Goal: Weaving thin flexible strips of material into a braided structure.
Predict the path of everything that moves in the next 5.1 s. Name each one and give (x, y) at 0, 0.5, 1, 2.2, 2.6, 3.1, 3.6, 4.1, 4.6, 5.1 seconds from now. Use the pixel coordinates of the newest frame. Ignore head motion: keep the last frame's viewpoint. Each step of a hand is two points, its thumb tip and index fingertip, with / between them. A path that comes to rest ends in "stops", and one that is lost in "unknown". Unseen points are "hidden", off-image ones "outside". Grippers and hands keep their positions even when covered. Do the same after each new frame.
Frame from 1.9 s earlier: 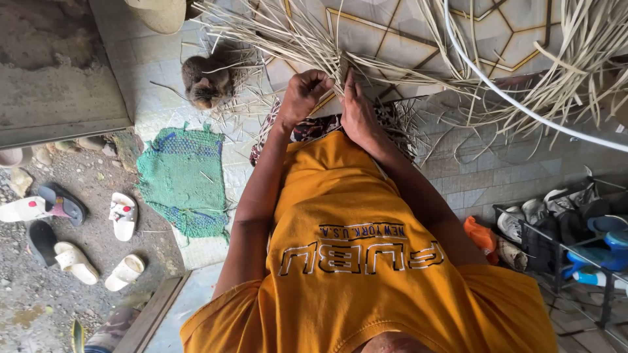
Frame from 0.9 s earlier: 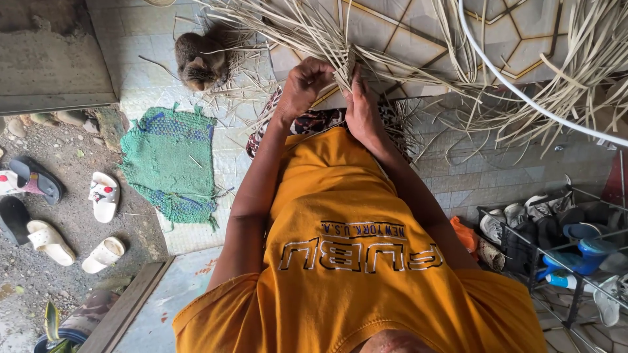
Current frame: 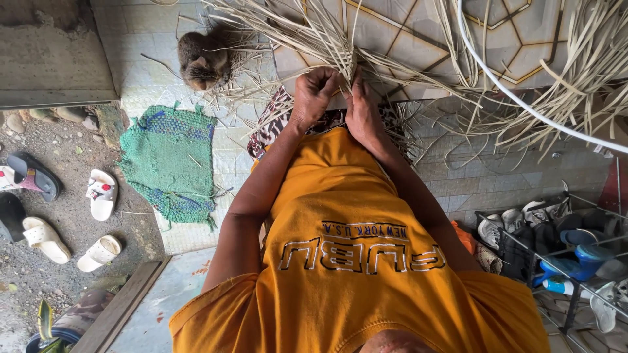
left hand: (339, 78)/(344, 81) (332, 84)/(334, 69) (333, 77)/(337, 80) (353, 65)/(348, 79) (350, 66)/(349, 69) (355, 70)/(344, 75) (350, 68)/(348, 70) (338, 78)/(328, 77) (341, 76)/(337, 72) (343, 80)/(344, 79)
right hand: (351, 100)/(360, 68) (350, 94)/(361, 67) (351, 94)/(360, 68) (382, 124)/(389, 103) (364, 64)/(361, 52) (361, 61)/(356, 51) (354, 65)/(355, 67) (374, 63)/(368, 55) (352, 90)/(354, 91) (350, 88)/(361, 95)

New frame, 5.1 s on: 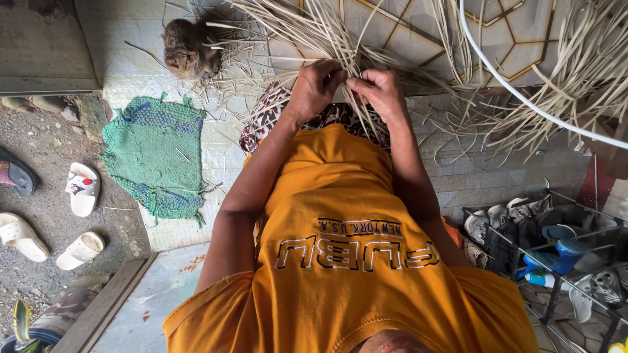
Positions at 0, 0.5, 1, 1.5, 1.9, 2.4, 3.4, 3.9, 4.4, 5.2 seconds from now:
left hand: (342, 76)/(344, 75) (342, 72)/(346, 70) (340, 71)/(336, 71) (335, 66)/(336, 65) (343, 76)/(345, 79) (344, 74)/(332, 85) (342, 78)/(334, 82) (344, 74)/(340, 75) (340, 75)/(329, 84) (344, 70)/(325, 79)
right hand: (349, 85)/(360, 92) (347, 82)/(360, 91) (352, 80)/(356, 81) (335, 89)/(338, 89) (325, 91)/(326, 90) (318, 94)/(320, 99) (321, 94)/(318, 95) (326, 91)/(324, 87) (319, 95)/(318, 93) (324, 93)/(321, 93)

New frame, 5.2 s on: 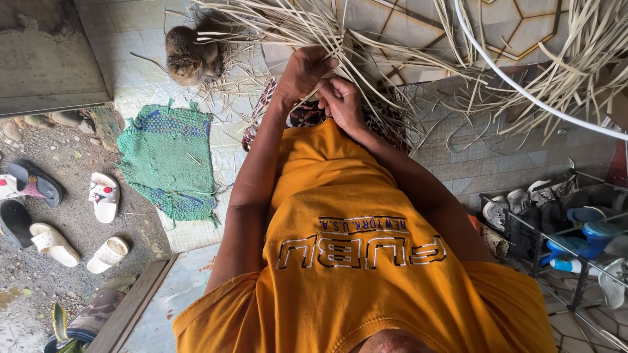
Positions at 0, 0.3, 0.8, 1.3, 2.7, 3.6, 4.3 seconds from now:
left hand: (337, 63)/(319, 74) (339, 63)/(322, 71) (337, 64)/(326, 70) (338, 68)/(315, 75) (336, 74)/(329, 80) (332, 62)/(329, 67) (345, 48)/(328, 63)
right hand: (320, 88)/(317, 88) (325, 85)/(323, 78) (323, 83)/(322, 79) (317, 86)/(315, 86) (315, 88)/(313, 83) (328, 87)/(342, 61) (329, 82)/(328, 71)

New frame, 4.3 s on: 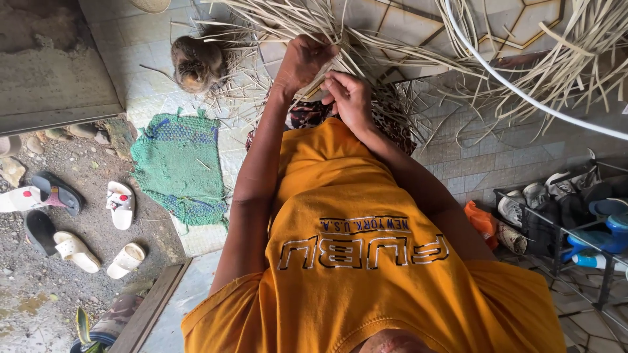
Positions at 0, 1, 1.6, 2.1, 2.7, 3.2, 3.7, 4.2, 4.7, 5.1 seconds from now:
partly woven bundle of pale palm strips: (338, 41) (336, 43) (336, 44) (335, 42) (339, 44) (335, 52) stops
left hand: (340, 49)/(324, 66) (332, 59)/(309, 74) (328, 60)/(304, 68) (330, 59)/(311, 69) (336, 65)/(327, 75) (322, 77)/(319, 81) (325, 73)/(322, 76) (309, 66)/(311, 74) (326, 73)/(325, 75) (326, 72)/(329, 78)
right hand: (327, 84)/(326, 73) (324, 83)/(328, 87) (322, 86)/(323, 86) (323, 84)/(330, 94) (357, 66)/(374, 41) (349, 73)/(351, 74) (342, 75)/(348, 83) stops

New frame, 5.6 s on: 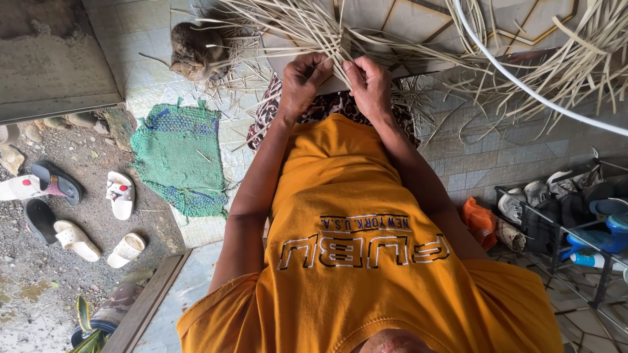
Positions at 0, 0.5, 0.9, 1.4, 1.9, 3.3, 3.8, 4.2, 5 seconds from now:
left hand: (330, 64)/(332, 64) (323, 66)/(324, 63) (316, 68)/(320, 65) (308, 67)/(321, 59) (327, 67)/(326, 66) (305, 50)/(296, 38) (320, 63)/(321, 60) (319, 67)/(321, 71) (326, 64)/(327, 61)

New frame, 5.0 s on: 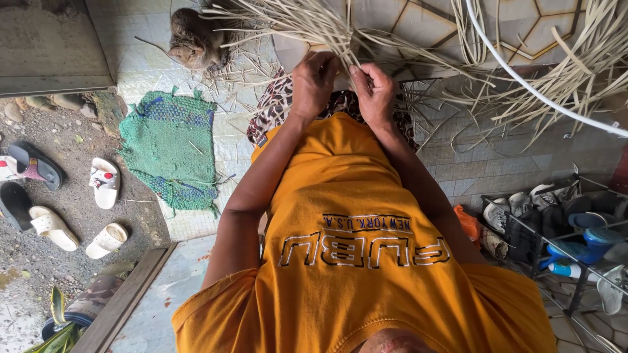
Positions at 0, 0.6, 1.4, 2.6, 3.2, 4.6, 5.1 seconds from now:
left hand: (336, 64)/(338, 61) (346, 62)/(347, 64) (349, 64)/(352, 64) (350, 62)/(354, 61) (351, 60)/(354, 72) (353, 63)/(355, 71) (353, 58)/(350, 70)
right hand: (351, 71)/(352, 74) (373, 65)/(362, 46) (349, 52)/(354, 54) (358, 60)/(352, 58) (364, 66)/(355, 65) (357, 47)/(352, 49) (361, 68)/(360, 71)

